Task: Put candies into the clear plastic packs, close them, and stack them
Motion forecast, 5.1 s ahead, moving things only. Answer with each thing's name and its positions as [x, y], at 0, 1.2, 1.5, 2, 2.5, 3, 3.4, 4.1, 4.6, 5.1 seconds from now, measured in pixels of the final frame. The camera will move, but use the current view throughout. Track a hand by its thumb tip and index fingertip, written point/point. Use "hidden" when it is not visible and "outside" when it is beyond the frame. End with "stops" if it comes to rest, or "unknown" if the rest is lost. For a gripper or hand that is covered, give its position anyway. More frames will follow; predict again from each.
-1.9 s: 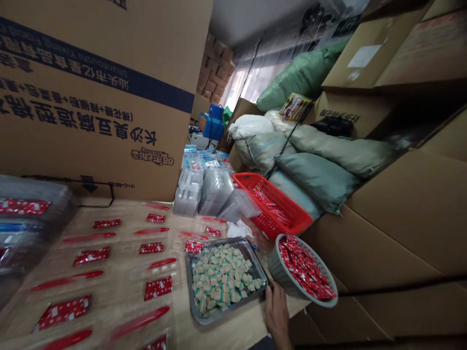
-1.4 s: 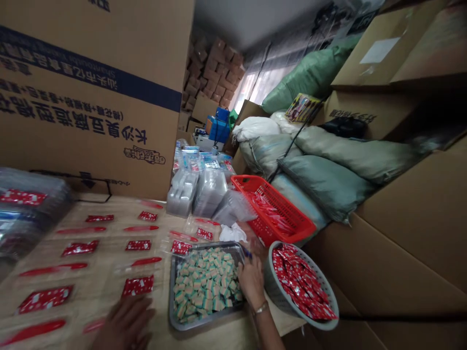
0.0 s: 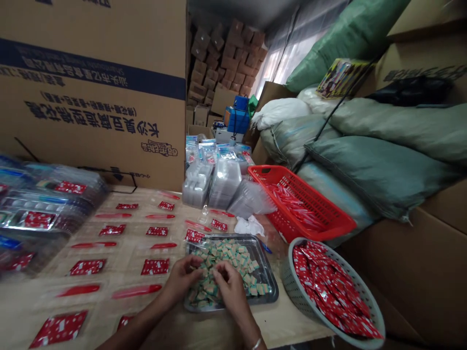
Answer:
beige and green candy: [209, 269] [216, 287] [217, 287] [216, 285] [214, 291] [212, 297] [195, 290] [186, 284] [193, 275] [178, 264]
left hand: [205, 271]/[202, 267] [211, 289]/[211, 285] [213, 289]/[212, 287] [211, 292]/[216, 288] [209, 296]/[214, 294] [210, 303]/[212, 300] [199, 296]/[197, 293] [192, 287]/[187, 286] [194, 281]/[191, 280] [178, 267]/[179, 263]
right hand: [214, 272]/[211, 273] [219, 289]/[216, 284] [222, 289]/[220, 280] [219, 288]/[218, 280] [218, 294]/[217, 293] [212, 303]/[213, 307] [259, 266]/[250, 262] [249, 268]/[242, 267] [198, 281]/[198, 279] [183, 268]/[181, 264]

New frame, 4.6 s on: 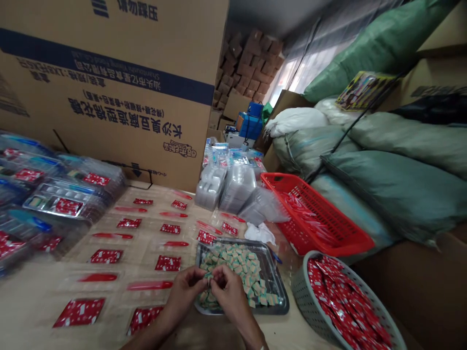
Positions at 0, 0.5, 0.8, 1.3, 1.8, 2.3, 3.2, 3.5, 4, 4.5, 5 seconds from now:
beige and green candy: [208, 276] [195, 263] [216, 217] hidden hidden hidden hidden hidden hidden hidden hidden
beige and green candy: hidden hidden hidden hidden hidden [213, 280] [210, 283] [206, 283] [206, 282] [197, 280] [203, 283]
left hand: [209, 282]/[206, 280] [197, 266]/[196, 262] [184, 259]/[181, 249] [187, 263]/[185, 255] [201, 280]/[206, 283] [215, 284]/[216, 285] [209, 285]/[207, 283] [210, 286]/[205, 284] [208, 284]/[205, 283] [203, 283]/[200, 279] [205, 282]/[204, 283]
right hand: [212, 283]/[212, 280] [199, 268]/[197, 264] [216, 222]/[213, 222] [218, 220]/[215, 222] [223, 276]/[216, 278] [217, 287]/[211, 285] [206, 287]/[213, 292] [222, 266]/[218, 266] [208, 286]/[209, 288] [217, 268]/[212, 273] [205, 286]/[204, 284]

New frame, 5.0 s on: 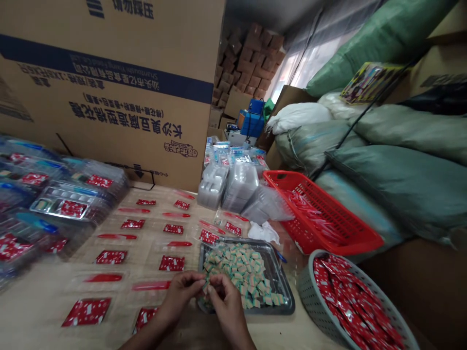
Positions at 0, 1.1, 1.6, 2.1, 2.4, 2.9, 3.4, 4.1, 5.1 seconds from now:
clear pack with red sachet and knife: [209, 234] [209, 234] [209, 234] [206, 234] [208, 224] [232, 219] [231, 224] stops
beige and green candy: [206, 283] [204, 231] [191, 232] hidden hidden hidden hidden hidden hidden
left hand: [207, 283]/[206, 283] [187, 245]/[191, 237] [184, 240]/[190, 233] [184, 237]/[186, 238] [187, 229]/[186, 229] [214, 223]/[217, 223] [203, 238]/[210, 224] [177, 294]/[178, 280] [194, 275]/[196, 276]
right hand: [208, 286]/[207, 284] [199, 240]/[197, 235] [196, 232]/[192, 232] [231, 237]/[225, 231] [247, 227]/[241, 217] [250, 225]/[244, 220] [247, 241]/[241, 235] [233, 277]/[229, 279] [213, 271]/[205, 266]

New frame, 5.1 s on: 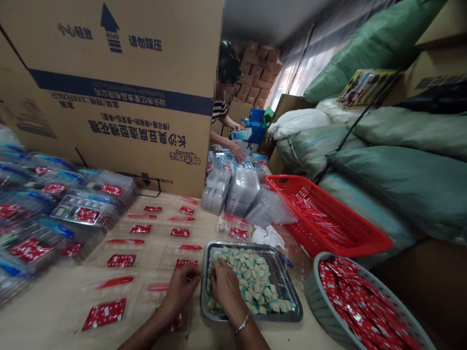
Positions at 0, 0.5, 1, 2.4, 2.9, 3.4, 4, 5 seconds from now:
beige and green candy: hidden [218, 279] [209, 278] [229, 276] [216, 280] [157, 263] hidden hidden
left hand: [199, 278]/[201, 279] [219, 283]/[218, 281] [212, 281]/[211, 278] [229, 278]/[225, 276] [216, 283]/[214, 279] [151, 276]/[157, 257] [161, 266]/[166, 270] [160, 264]/[163, 268]
right hand: [218, 275]/[210, 270] [220, 283]/[219, 282] [227, 250]/[225, 251] [234, 278]/[235, 282] [215, 285]/[220, 282] [168, 265]/[163, 263] [194, 258]/[188, 259] [229, 264]/[223, 263]

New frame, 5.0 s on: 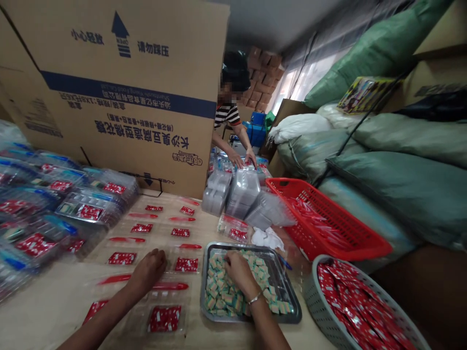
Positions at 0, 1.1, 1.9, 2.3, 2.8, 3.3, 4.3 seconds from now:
beige and green candy: hidden [221, 269] [221, 278] [221, 279] [208, 282] [199, 279] [131, 312]
left hand: [161, 262]/[163, 267] [222, 270]/[222, 268] [221, 278]/[217, 276] [220, 280]/[217, 277] [212, 286]/[209, 282] [198, 280]/[196, 275] [125, 325]/[136, 307]
right hand: [229, 265]/[223, 264] [225, 271]/[221, 272] [225, 282]/[222, 283] [224, 281]/[224, 287] [218, 270]/[213, 274] [201, 277]/[203, 282] [141, 325]/[127, 334]

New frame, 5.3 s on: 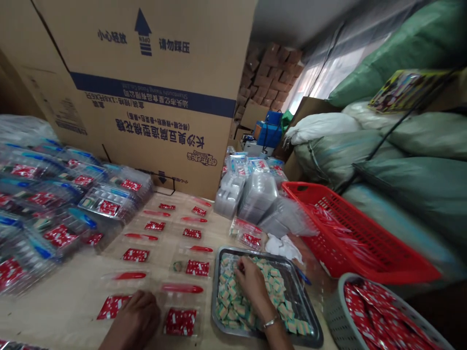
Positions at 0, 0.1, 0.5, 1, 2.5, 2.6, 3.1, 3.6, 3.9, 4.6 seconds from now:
beige and green candy: hidden hidden hidden hidden [217, 290] [217, 293] [207, 295] [194, 274] [175, 250] hidden
left hand: [161, 309]/[159, 319] [178, 294]/[177, 302] [226, 259]/[227, 259] [224, 266]/[229, 271] [218, 287]/[215, 285] [218, 298]/[218, 297] [208, 301]/[206, 292] [194, 276]/[196, 273] [175, 253]/[177, 247] [174, 234]/[177, 238]
right hand: [240, 270]/[236, 269] [239, 269]/[237, 268] [246, 270]/[241, 268] [242, 267]/[236, 264] [221, 297]/[220, 301] [219, 301]/[219, 305] [231, 272]/[226, 274] [196, 277]/[196, 279] [178, 255]/[176, 251] [183, 230]/[178, 232]

